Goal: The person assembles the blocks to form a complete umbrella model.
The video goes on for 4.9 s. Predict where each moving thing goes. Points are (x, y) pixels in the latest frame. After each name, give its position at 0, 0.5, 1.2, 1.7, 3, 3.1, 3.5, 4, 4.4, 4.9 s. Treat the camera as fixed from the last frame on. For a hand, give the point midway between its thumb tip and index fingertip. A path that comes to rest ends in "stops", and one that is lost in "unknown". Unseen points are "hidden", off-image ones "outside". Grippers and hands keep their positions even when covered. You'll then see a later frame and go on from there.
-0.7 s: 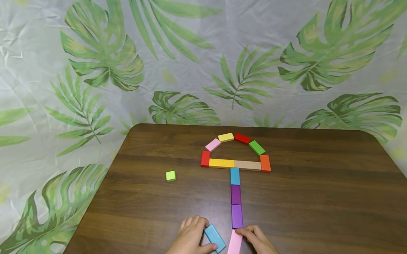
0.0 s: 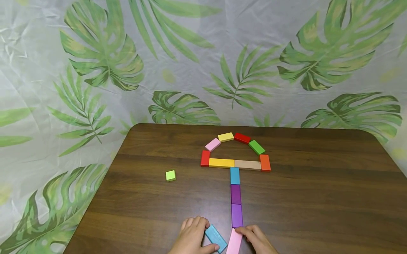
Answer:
left hand: (217, 236) (217, 235) (218, 232) (218, 231) (217, 230) (217, 230) (215, 221) (197, 197) (181, 180) (174, 176)
right hand: (237, 243) (237, 242) (237, 242) (237, 241) (231, 230) stops

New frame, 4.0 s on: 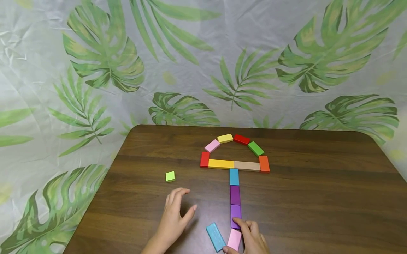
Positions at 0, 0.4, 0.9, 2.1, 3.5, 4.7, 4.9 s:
lime green square block: (170, 176) (170, 176) (170, 176) (172, 176) (199, 189) (209, 205) (210, 206)
left hand: (196, 197) (181, 180) (174, 177) (175, 177) (200, 190) (211, 204) (212, 206)

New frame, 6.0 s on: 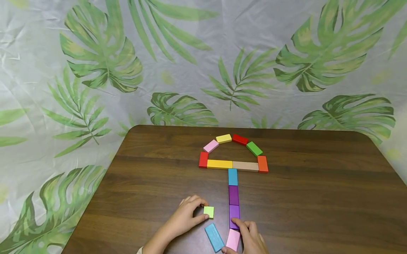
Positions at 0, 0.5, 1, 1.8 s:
right hand: (229, 231) (229, 231) (229, 231) (235, 224)

